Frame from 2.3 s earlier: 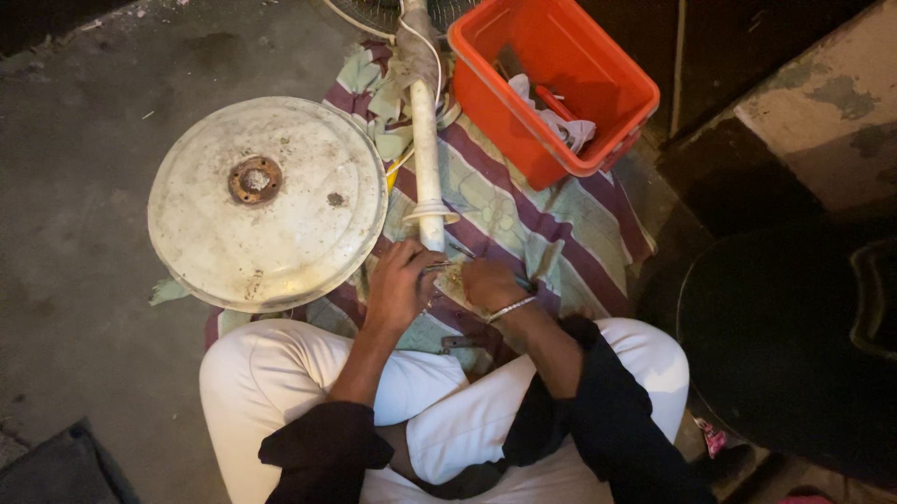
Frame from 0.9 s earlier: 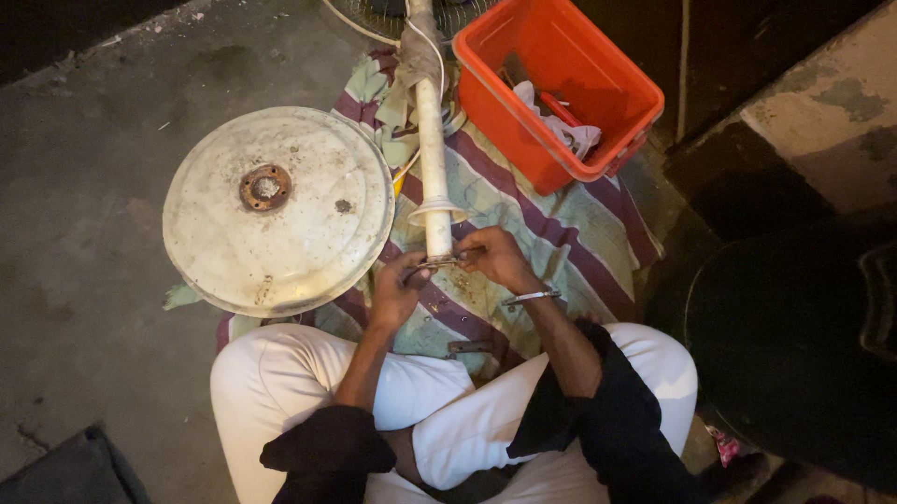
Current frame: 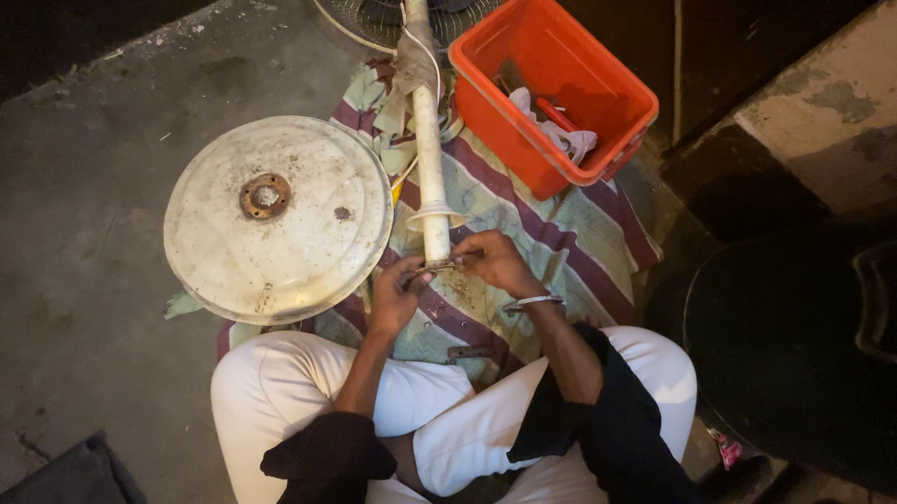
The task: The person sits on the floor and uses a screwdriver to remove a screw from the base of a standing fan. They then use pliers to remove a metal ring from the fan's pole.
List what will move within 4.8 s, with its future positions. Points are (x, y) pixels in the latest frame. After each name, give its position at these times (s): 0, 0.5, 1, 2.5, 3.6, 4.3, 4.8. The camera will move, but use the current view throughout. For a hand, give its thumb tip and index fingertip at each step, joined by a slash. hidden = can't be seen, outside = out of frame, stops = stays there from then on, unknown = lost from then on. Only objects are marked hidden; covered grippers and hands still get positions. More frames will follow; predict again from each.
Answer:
right hand: (462, 267)/(455, 258) (468, 265)/(463, 261) (463, 273)/(465, 262) (458, 277)/(465, 274) (460, 275)/(466, 268) stops

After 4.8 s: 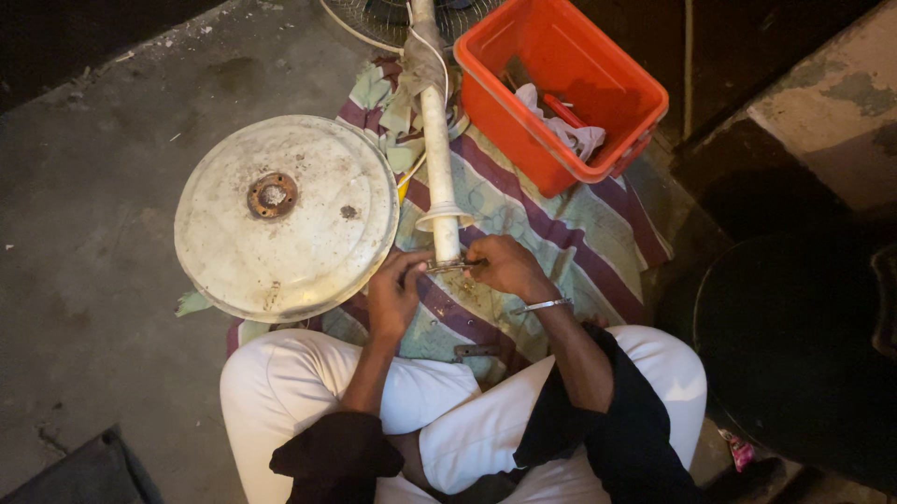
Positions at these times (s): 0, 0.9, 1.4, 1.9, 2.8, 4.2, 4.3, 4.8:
dark metal pliers: (405, 277) (406, 280) (412, 280) (435, 300) (409, 278) stops
left hand: (422, 266)/(427, 252) (419, 269)/(426, 262) (423, 274)/(428, 263) (446, 311)/(446, 299) (424, 271)/(427, 262) (426, 271)/(432, 259) (427, 271)/(432, 261) (435, 277)/(434, 262)

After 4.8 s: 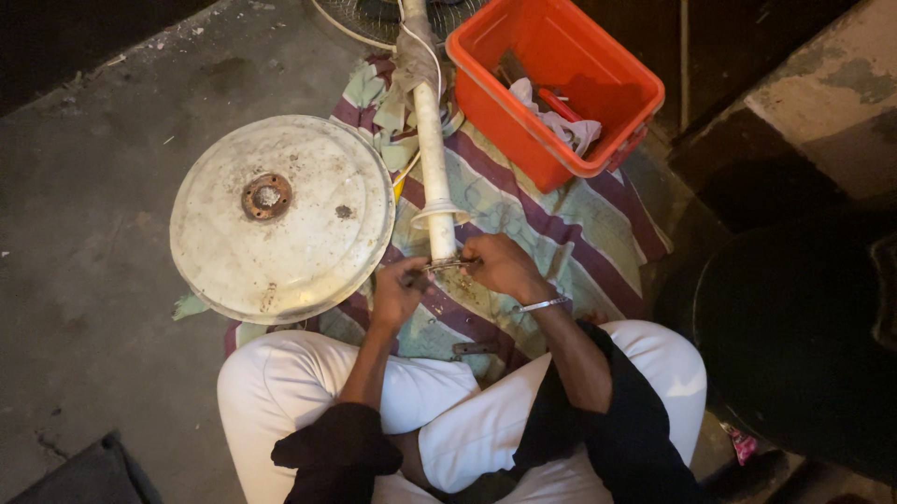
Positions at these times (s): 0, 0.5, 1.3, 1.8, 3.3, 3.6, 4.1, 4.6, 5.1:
green-handled screwdriver: (469, 260) (469, 261) (476, 264) (475, 264) (464, 262) (461, 264) (456, 277) (463, 278) (487, 308)
dark metal pliers: (412, 277) (415, 277) (412, 277) (416, 277) (421, 277) (423, 276) (417, 279) (421, 294) (424, 308)
left hand: (431, 277)/(431, 262) (437, 281)/(430, 266) (434, 278)/(424, 263) (437, 276)/(436, 269) (427, 277)/(426, 263) (426, 294)/(422, 268) (428, 281)/(425, 264) (424, 301)/(406, 293) (422, 321)/(410, 308)
right hand: (464, 269)/(465, 262) (462, 272)/(464, 262) (459, 269)/(459, 260) (463, 274)/(461, 264) (463, 274)/(463, 263) (463, 270)/(458, 262) (460, 276)/(460, 267) (485, 269)/(481, 264) (459, 321)/(459, 308)

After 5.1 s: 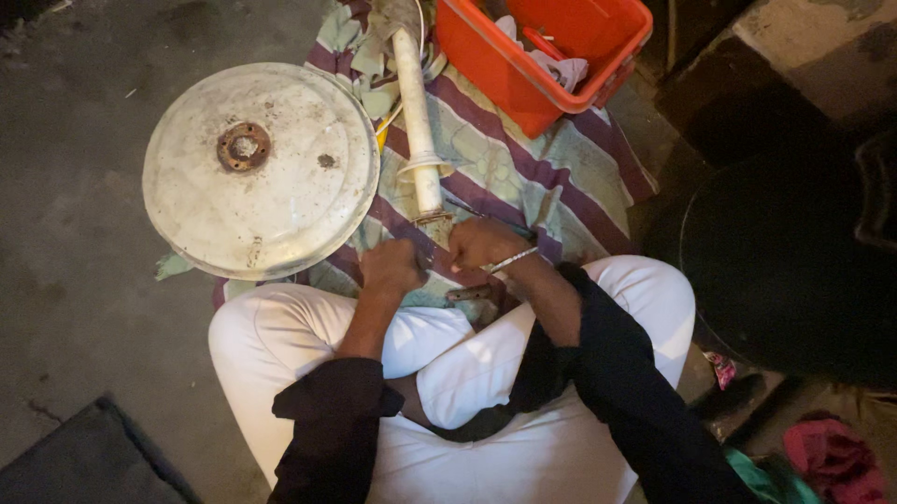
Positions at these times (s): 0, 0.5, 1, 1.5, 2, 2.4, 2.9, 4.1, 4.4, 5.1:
dark metal pliers: (422, 262) (440, 260) hidden hidden hidden hidden hidden hidden hidden hidden
left hand: (420, 275)/(408, 263) (459, 273)/(453, 267) (446, 306)/(433, 289) (454, 290)/(454, 278) (459, 309)/(440, 286) (440, 301)/(435, 283) (481, 270)/(479, 247) (432, 232)/(402, 224) (430, 227)/(396, 219) (432, 222)/(400, 214)
right hand: (458, 272)/(457, 260) (481, 250)/(481, 241) (481, 241)/(480, 235) (467, 271)/(469, 265) (466, 266)/(472, 260) (498, 238)/(498, 232) (494, 215)/(497, 208) (434, 199)/(431, 197) (434, 199)/(429, 200) (441, 192)/(433, 194)

